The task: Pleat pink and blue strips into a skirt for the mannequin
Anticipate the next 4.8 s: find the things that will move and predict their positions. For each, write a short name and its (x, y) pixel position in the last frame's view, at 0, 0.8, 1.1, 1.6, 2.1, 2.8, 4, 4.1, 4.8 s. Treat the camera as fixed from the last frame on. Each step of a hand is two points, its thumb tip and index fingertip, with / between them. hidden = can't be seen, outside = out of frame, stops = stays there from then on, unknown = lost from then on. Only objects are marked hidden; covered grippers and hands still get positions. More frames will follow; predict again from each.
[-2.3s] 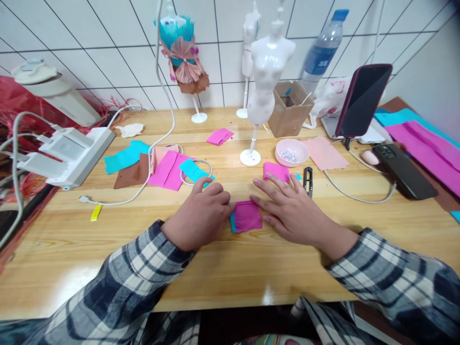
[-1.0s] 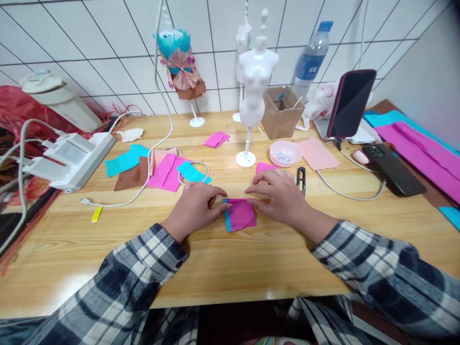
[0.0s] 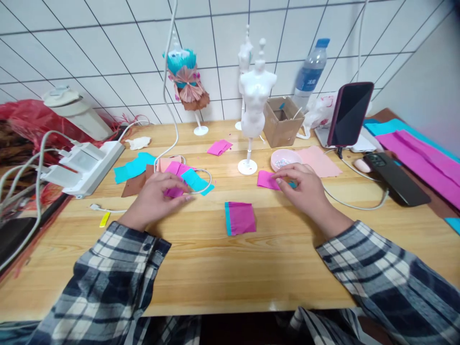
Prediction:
thin white tape roll: (196, 181) (196, 166) (219, 193) (237, 194) (228, 194) (226, 196) (201, 174) (199, 181) (198, 181)
left hand: (195, 195)/(189, 191) (197, 179)/(188, 156) (236, 211)/(241, 207) (236, 221)/(253, 209) (234, 217)/(243, 209) (236, 211)/(240, 207) (208, 187)/(209, 188) (204, 187)/(207, 181) (240, 205)/(242, 209)
right hand: (278, 179)/(272, 180) (257, 198)/(249, 183) (243, 212)/(242, 184) (248, 209)/(246, 184) (245, 208)/(245, 200) (242, 204)/(242, 199) (251, 197)/(252, 201) (252, 196)/(251, 200) (244, 205)/(243, 209)

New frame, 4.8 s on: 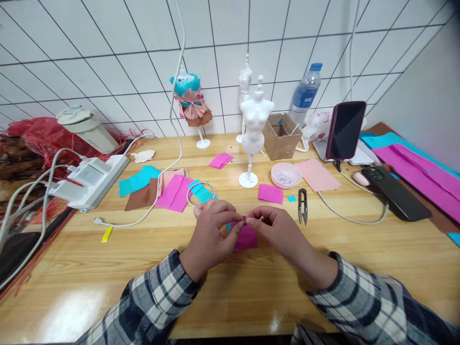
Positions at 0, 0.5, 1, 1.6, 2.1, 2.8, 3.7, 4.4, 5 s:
left hand: (243, 221)/(244, 224) (240, 218)/(244, 221) (242, 222)/(244, 225) (244, 226)/(245, 229) (244, 225)/(244, 228) (238, 228)/(245, 230) (232, 225)/(239, 225) (237, 227)/(243, 228) (240, 227)/(245, 228)
right hand: (246, 220)/(245, 225) (250, 223)/(242, 218) (249, 223)/(246, 222) (252, 223)/(249, 225) (248, 222)/(245, 224) (272, 192)/(279, 196) (273, 180)/(265, 181) (245, 226)/(243, 227) (245, 223)/(246, 224)

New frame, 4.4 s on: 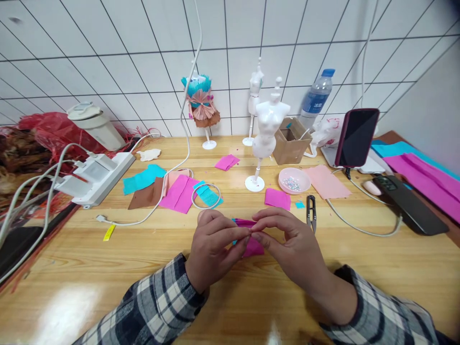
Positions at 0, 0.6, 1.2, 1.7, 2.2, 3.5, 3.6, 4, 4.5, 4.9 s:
left hand: (245, 233)/(252, 234) (249, 233)/(254, 234) (248, 228)/(253, 229) (253, 234)/(261, 224) (267, 258)/(264, 213) (254, 243)/(263, 223) (252, 242)/(262, 227) (257, 243)/(265, 231) (248, 221)/(248, 212) (252, 221)/(249, 221)
right hand: (254, 231)/(252, 232) (254, 229)/(255, 229) (257, 225)/(251, 218) (264, 220)/(260, 222) (262, 220)/(257, 213) (268, 221)/(261, 219) (265, 224)/(260, 224) (266, 232)/(259, 231) (267, 221)/(263, 222) (266, 225)/(256, 225)

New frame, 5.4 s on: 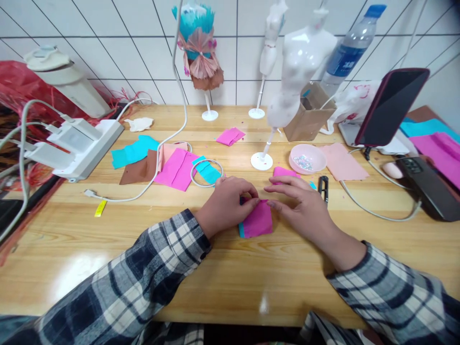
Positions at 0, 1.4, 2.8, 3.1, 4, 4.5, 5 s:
pink crepe paper with blue edge: (256, 218) (252, 222) (253, 205) (256, 206) (256, 216) (252, 223) (257, 223)
right hand: (269, 200)/(266, 189) (281, 214)/(266, 209) (284, 211)/(262, 198) (285, 210)/(262, 199) (282, 211)/(260, 200) (282, 208)/(266, 207) (269, 203)/(265, 202)

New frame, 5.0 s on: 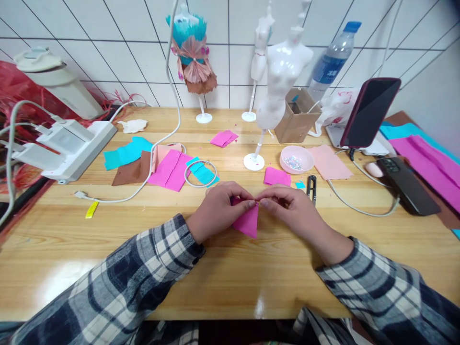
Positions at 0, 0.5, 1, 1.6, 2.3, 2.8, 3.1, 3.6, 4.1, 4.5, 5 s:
left hand: (254, 202)/(253, 204) (256, 197)/(248, 199) (257, 202)/(252, 204) (242, 203)/(243, 206) (241, 202)/(242, 203) (236, 200)/(236, 205) (234, 199)/(235, 206) (226, 207)/(234, 211) (236, 207)/(235, 209) (240, 203)/(234, 203) (243, 206)/(239, 207)
right hand: (259, 201)/(256, 201) (255, 201)/(253, 196) (257, 201)/(257, 205) (261, 200)/(254, 193) (261, 199)/(256, 200) (263, 202)/(258, 203) (263, 203)/(259, 205) (280, 210)/(259, 207) (276, 207)/(256, 207) (276, 205)/(256, 199) (258, 212)/(256, 212)

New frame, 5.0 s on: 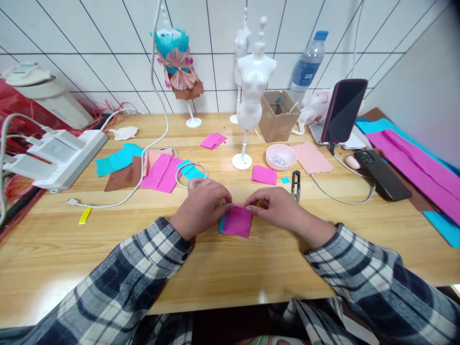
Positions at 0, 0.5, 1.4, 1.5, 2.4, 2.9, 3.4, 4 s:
pink crepe paper with blue edge: (236, 220) (236, 215) (237, 188) (237, 189) (236, 193) stops
left hand: (232, 204)/(228, 205) (235, 205)/(232, 205) (221, 189)/(225, 190) (221, 190)/(226, 191) (233, 200)/(234, 202) (236, 204)/(232, 210) (230, 209)/(229, 208) (230, 205)/(227, 208)
right hand: (246, 208)/(244, 208) (251, 205)/(245, 206) (248, 193)/(244, 186) (248, 192)/(245, 188) (246, 204)/(241, 193) (244, 206)/(244, 206) (248, 204)/(246, 207) (249, 202)/(243, 203)

